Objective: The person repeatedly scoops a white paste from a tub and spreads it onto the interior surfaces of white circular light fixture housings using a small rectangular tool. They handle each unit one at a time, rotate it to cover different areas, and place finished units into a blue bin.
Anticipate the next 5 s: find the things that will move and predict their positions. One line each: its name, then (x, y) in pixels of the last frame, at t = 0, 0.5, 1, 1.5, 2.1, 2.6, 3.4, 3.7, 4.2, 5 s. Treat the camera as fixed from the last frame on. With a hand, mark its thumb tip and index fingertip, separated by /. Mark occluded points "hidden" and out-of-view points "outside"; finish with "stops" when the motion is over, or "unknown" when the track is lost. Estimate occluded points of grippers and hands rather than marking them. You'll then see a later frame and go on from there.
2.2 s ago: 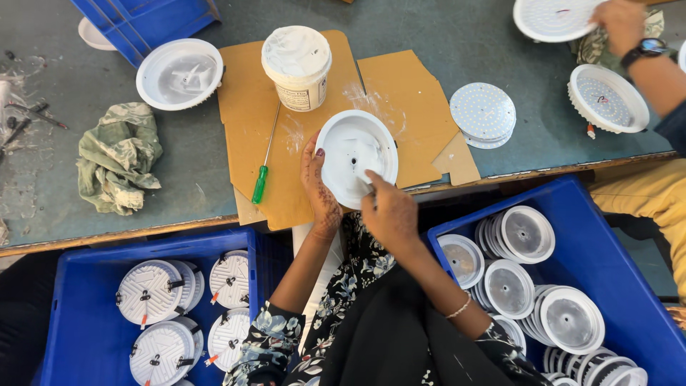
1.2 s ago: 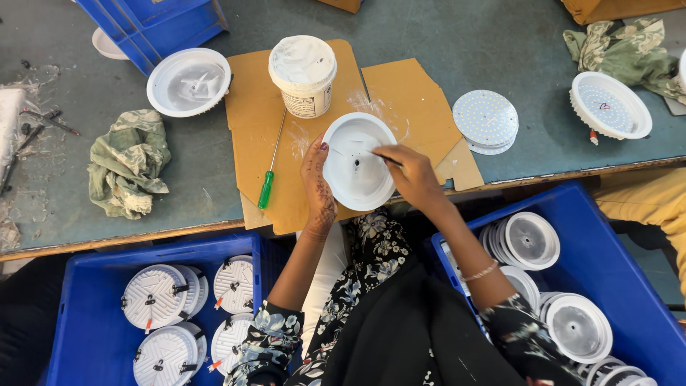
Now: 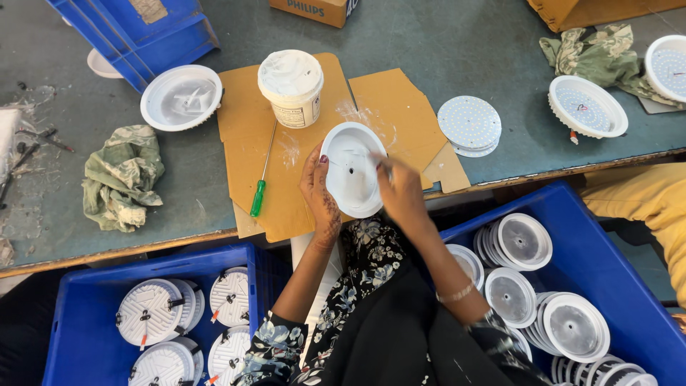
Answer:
small rectangular metal scraper: (383, 164) (393, 190) (579, 193) (603, 206) (526, 145) (285, 70) (273, 64) (269, 61) (279, 52) (290, 135)
white round light housing: (354, 169) (364, 162) (399, 143) stops
round LED board: (469, 122) (469, 122) (469, 122) (473, 122) (347, 149) (287, 144) (292, 142) (308, 152) (306, 149) (295, 140)
left hand: (324, 160)/(327, 144) (326, 149)/(330, 136) (394, 120)/(378, 98) (499, 147)/(488, 85) (320, 141)/(342, 108) (259, 138)/(290, 114) (265, 138)/(296, 116) (271, 145)/(305, 120) (278, 145)/(312, 116) (269, 137)/(297, 117)
right hand: (378, 171)/(370, 160) (399, 193)/(394, 183) (580, 192)/(584, 184) (607, 205)/(610, 200) (525, 145)/(529, 134) (285, 66)/(275, 64) (278, 72)/(262, 60) (273, 71)/(261, 54) (275, 52)/(278, 34) (303, 136)/(289, 113)

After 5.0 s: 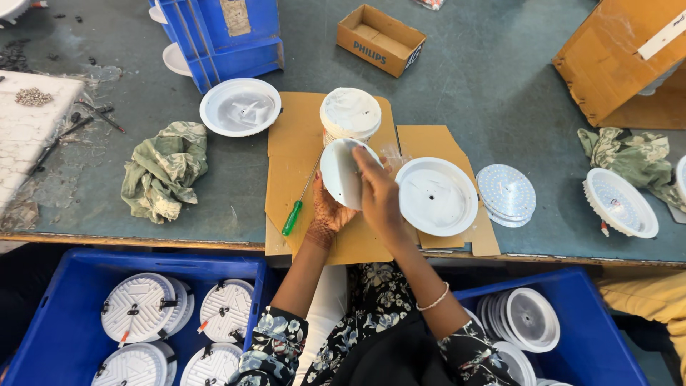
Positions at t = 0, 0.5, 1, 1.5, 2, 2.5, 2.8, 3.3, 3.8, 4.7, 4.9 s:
small rectangular metal scraper: (354, 169) (364, 181) (399, 159) (381, 198) (374, 182) (393, 182) (376, 182) (399, 187) (375, 197) (383, 196) (397, 184)
round LED board: (347, 173) (358, 176) (373, 184) (372, 182) (365, 180) (364, 177) (360, 176) (354, 171) (357, 173) (366, 173) (369, 174)
left hand: (333, 167)/(356, 152) (338, 176)/(364, 161) (347, 187)/(371, 173) (352, 183)/(373, 171) (342, 173)/(368, 172) (333, 167)/(366, 164) (327, 166)/(361, 163) (327, 173)/(361, 150) (352, 190)/(333, 141) (360, 191)/(353, 142) (359, 190)/(355, 142)
right hand: (366, 173)/(359, 149) (379, 206)/(365, 181) (396, 164)/(391, 147) (379, 199)/(371, 178) (376, 184)/(365, 167) (394, 185)/(383, 169) (390, 185)/(377, 168) (390, 191)/(391, 183) (373, 203)/(373, 192) (379, 200)/(383, 192) (384, 190)/(385, 181)

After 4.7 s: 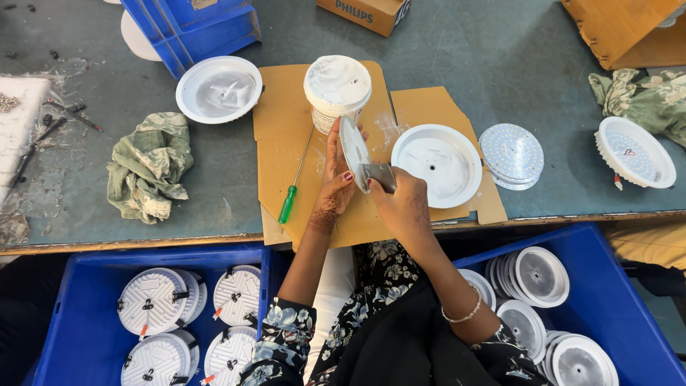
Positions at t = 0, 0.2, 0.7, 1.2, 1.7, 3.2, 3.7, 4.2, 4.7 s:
small rectangular metal scraper: (377, 176) (391, 162) (401, 160) (386, 123) (387, 133) (365, 147) (360, 186) (461, 165) (585, 161)
round LED board: (355, 154) (358, 155) (358, 155) (365, 157) (359, 158) (350, 154) (349, 152) (344, 152) (444, 151)
left hand: (351, 175)/(340, 119) (350, 174)/(342, 119) (342, 173)/(346, 122) (347, 173)/(358, 135) (333, 166)/(356, 148) (311, 145)/(351, 132) (307, 148)/(354, 128) (310, 151)/(350, 126) (443, 189)/(446, 131)
right hand: (373, 181)/(377, 172) (377, 170)/(378, 160) (388, 164)/(388, 157) (377, 133)/(380, 136) (377, 141)/(376, 126) (375, 156)/(361, 138) (369, 197)/(354, 174) (452, 172)/(450, 164) (591, 160)/(599, 154)

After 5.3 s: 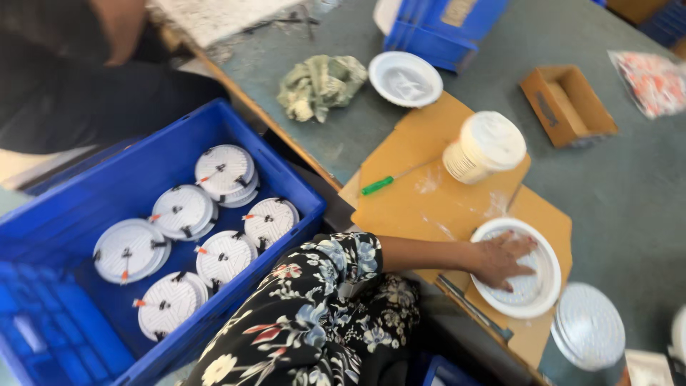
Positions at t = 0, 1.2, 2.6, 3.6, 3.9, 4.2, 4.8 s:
small rectangular metal scraper: (646, 369) outside outside outside outside outside (544, 187)
white round light housing: (516, 267) (531, 254) hidden outside stops
round LED board: (511, 268) (504, 247) hidden hidden outside stops
white round light housing: outside outside outside outside outside outside (465, 227)
left hand: (510, 292)/(533, 272) (519, 244)/(517, 238) (475, 243)/(477, 244) (474, 241)/(479, 243) (468, 228)/(475, 230) (466, 196)/(481, 202) (451, 191)/(462, 194)
right hand: (654, 357)/(661, 357) outside outside outside outside outside (542, 189)/(543, 186)

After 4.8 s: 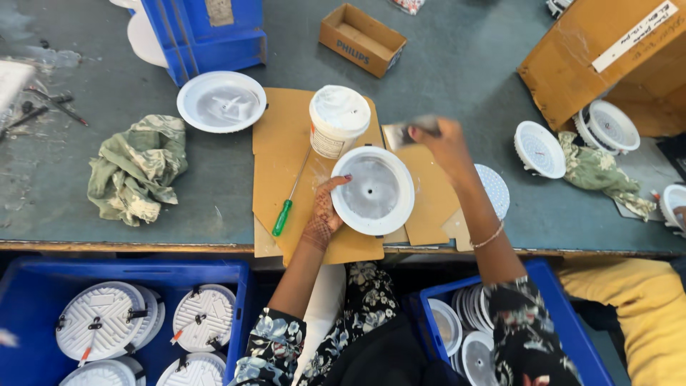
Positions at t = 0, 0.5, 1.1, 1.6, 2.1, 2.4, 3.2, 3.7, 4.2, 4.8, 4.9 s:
small rectangular metal scraper: (407, 132) (347, 108) (339, 96) (350, 92) (392, 113) (379, 173) (420, 186) (408, 188) (393, 226) (408, 207) (408, 215)
white round light housing: (372, 191) (371, 192) (373, 193) (374, 193) (375, 192) (377, 191) (402, 205) (401, 209) (400, 203) (407, 206) (408, 207)
left hand: (347, 179)/(354, 173) (346, 176)/(353, 172) (346, 175)/(354, 172) (346, 173)/(355, 169) (340, 164)/(357, 161) (340, 165)/(357, 162) (381, 188)/(380, 166) (393, 179)/(398, 164) (393, 159)/(402, 161) (401, 162)/(407, 163) (400, 164)/(404, 164)
right hand: (407, 134)/(406, 131) (345, 112)/(338, 105) (341, 102)/(333, 86) (344, 91)/(350, 78) (396, 115)/(390, 105) (388, 191)/(383, 170) (421, 186)/(421, 190) (403, 189)/(402, 175) (401, 237)/(384, 226) (421, 218)/(413, 204) (415, 225)/(409, 211)

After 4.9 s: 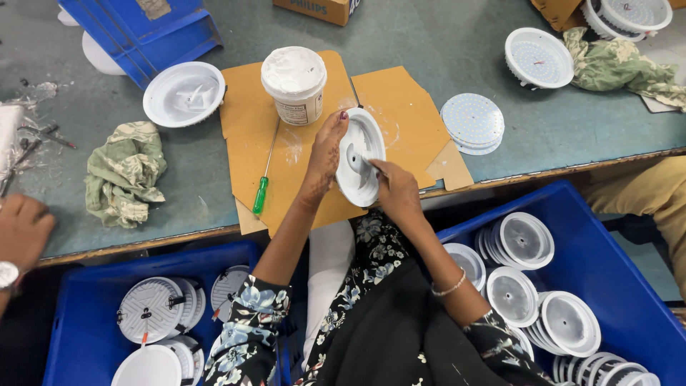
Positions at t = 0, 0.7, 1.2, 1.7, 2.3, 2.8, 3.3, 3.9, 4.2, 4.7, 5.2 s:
small rectangular metal scraper: (371, 165) (374, 164) (382, 143) (393, 157) (358, 164) (359, 166) (370, 152) (373, 153) (377, 201) (374, 185) (348, 182)
left hand: (344, 114)/(355, 113) (339, 133)/(343, 124) (343, 136)/(342, 126) (340, 137)/(344, 127) (338, 143)/(342, 130) (334, 144)/(340, 132) (332, 143)/(339, 133) (330, 146)/(337, 133) stops
right hand: (379, 174)/(371, 160) (376, 167)/(368, 155) (381, 147)/(376, 134) (390, 162)/(392, 159) (359, 165)/(357, 154) (362, 170)/(351, 156) (371, 157)/(359, 145) (381, 158)/(370, 145) (379, 203)/(370, 188) (378, 191)/(372, 176) (359, 188)/(340, 170)

